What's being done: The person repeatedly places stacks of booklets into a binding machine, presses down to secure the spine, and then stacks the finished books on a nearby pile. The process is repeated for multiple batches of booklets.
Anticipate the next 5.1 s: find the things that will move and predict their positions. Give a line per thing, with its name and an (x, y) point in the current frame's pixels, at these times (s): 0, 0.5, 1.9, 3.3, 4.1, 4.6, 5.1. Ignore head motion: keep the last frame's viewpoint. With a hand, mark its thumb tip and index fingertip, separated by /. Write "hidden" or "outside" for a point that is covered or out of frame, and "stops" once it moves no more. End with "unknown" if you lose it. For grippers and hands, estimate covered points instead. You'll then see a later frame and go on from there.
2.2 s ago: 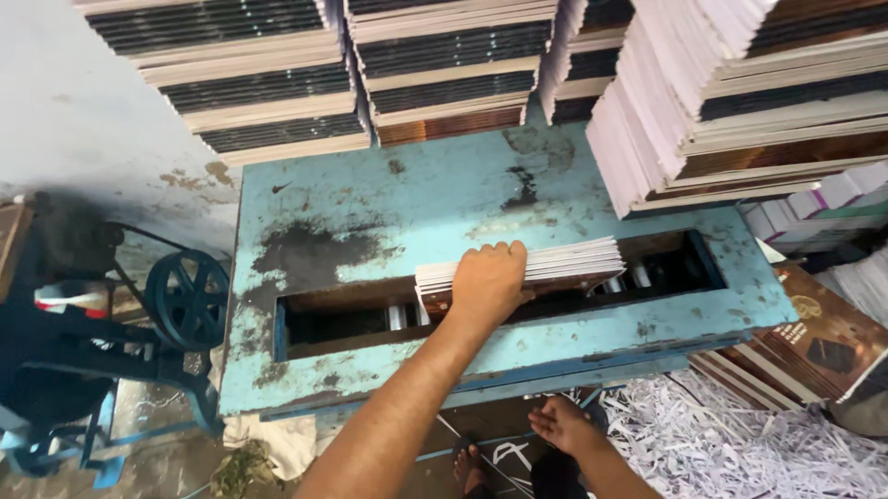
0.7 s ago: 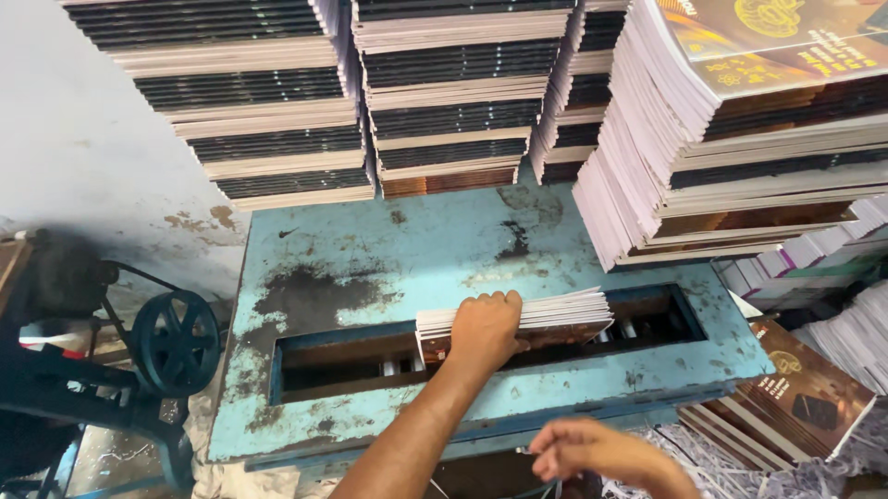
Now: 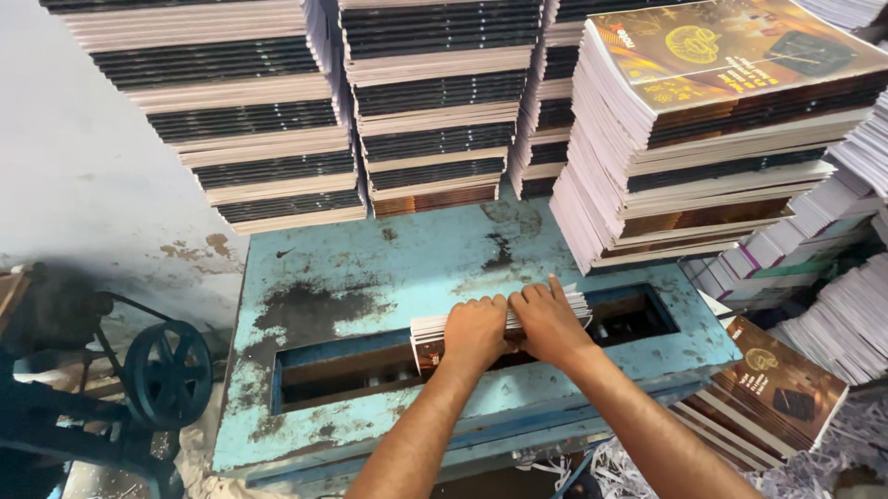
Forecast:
left hand: (513, 346)/(498, 313) (514, 350)/(499, 315) (513, 353)/(500, 315) (482, 358)/(457, 325) stops

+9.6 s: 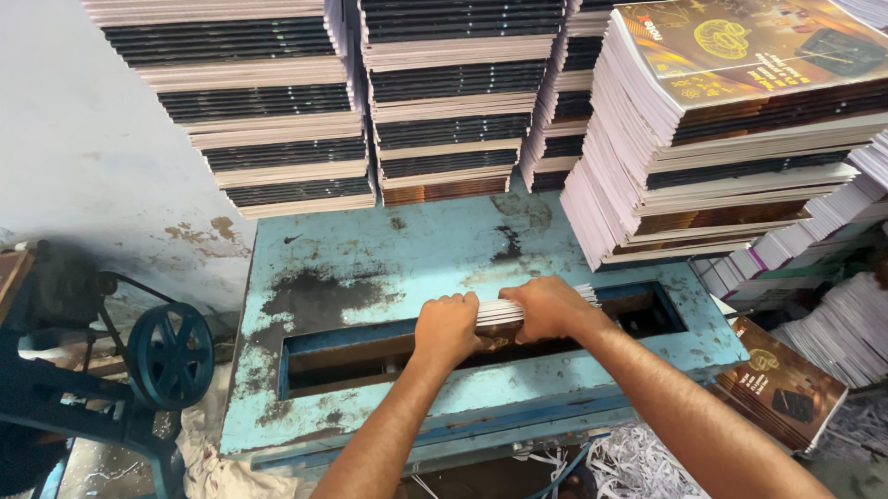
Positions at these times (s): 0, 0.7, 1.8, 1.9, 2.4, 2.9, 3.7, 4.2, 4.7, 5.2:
bundle of brown-covered booklets: (502, 317) (504, 317) (541, 271) (564, 274) (582, 295) (627, 242) (805, 4) (766, 33) (783, 28) (708, 60)
left hand: (491, 348)/(467, 313) (492, 348)/(467, 314) (516, 350)/(508, 313) (523, 344)/(514, 309) (540, 342)/(530, 312) (470, 203)/(508, 217) (459, 243)/(486, 256) (457, 248)/(480, 262) (447, 264)/(464, 275) (442, 283)/(456, 289)
right hand: (522, 342)/(507, 304) (522, 342)/(508, 309) (605, 306)/(587, 260) (619, 305)/(596, 259) (629, 335)/(591, 310) (693, 301)/(651, 278) outside/(817, 7) (810, 14)/(767, 46) (850, 31)/(804, 134) outside/(763, 82)

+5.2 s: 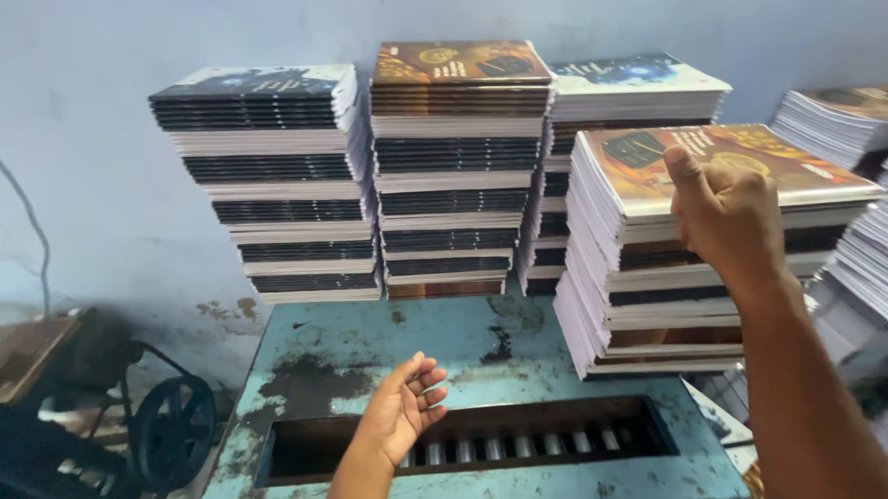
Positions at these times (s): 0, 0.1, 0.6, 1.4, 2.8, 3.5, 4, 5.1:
bundle of blue-and-white booklets: (253, 97) (253, 97) (253, 97) (239, 99) (254, 137) (358, 292) (401, 340) (388, 325)
left hand: (416, 358)/(430, 365) (414, 360)/(427, 366) (325, 304)/(338, 311) (188, 165)/(183, 132) (175, 165)/(195, 172) (313, 356)/(312, 326) (341, 385)/(343, 347) (381, 332)/(373, 281)
right hand: (677, 151)/(676, 209) (655, 145)/(657, 200) (465, 177)/(485, 185) (317, 149)/(359, 115) (377, 146)/(380, 148) (454, 317)/(444, 296) (475, 360)/(471, 343) (468, 341)/(471, 307)

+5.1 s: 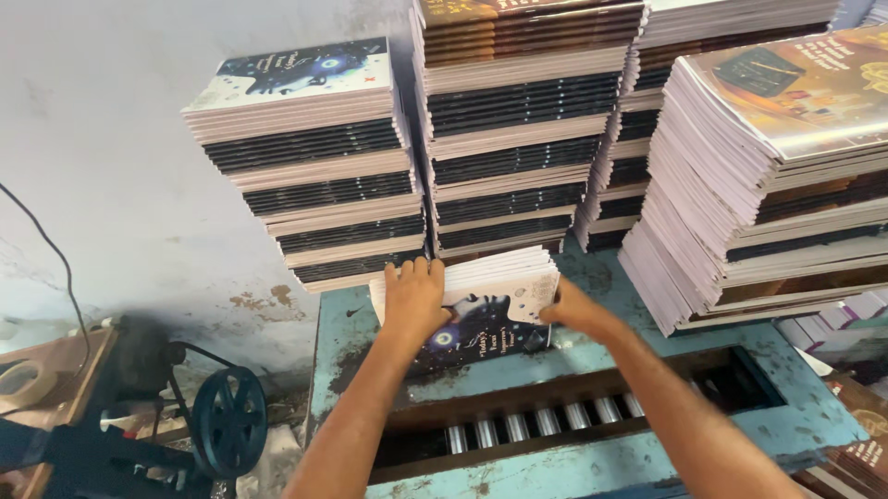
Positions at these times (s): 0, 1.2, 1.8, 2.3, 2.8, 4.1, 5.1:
bundle of blue-and-white booklets: (469, 313) (620, 375) (634, 383) (617, 386) stops
left hand: (453, 319)/(436, 265) (593, 392)/(575, 364) (619, 405)/(607, 374) (601, 403)/(589, 374) (595, 404)/(585, 377) (581, 395)/(579, 376) (579, 397)/(577, 379)
right hand: (540, 313)/(534, 276) (690, 371)/(678, 335) (699, 384)/(687, 345) (680, 386)/(673, 354) (702, 395)/(705, 346) outside outside

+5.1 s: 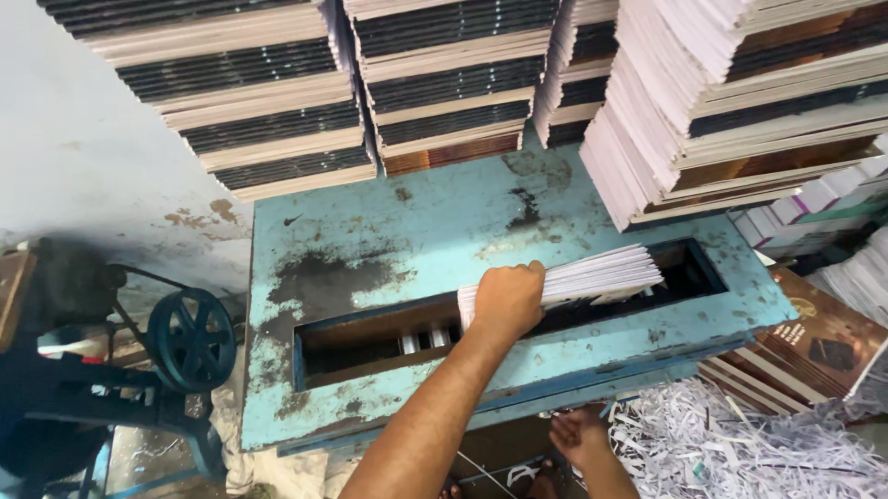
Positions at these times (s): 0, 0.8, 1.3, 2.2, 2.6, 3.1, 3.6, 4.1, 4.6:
right hand: (571, 409)/(566, 406) (584, 308)/(577, 260) (560, 313)/(553, 274) (560, 313)/(560, 283) (560, 312)/(562, 284) (562, 312)/(560, 284) (561, 312)/(562, 285) (558, 315)/(555, 285) (557, 317)/(553, 287)

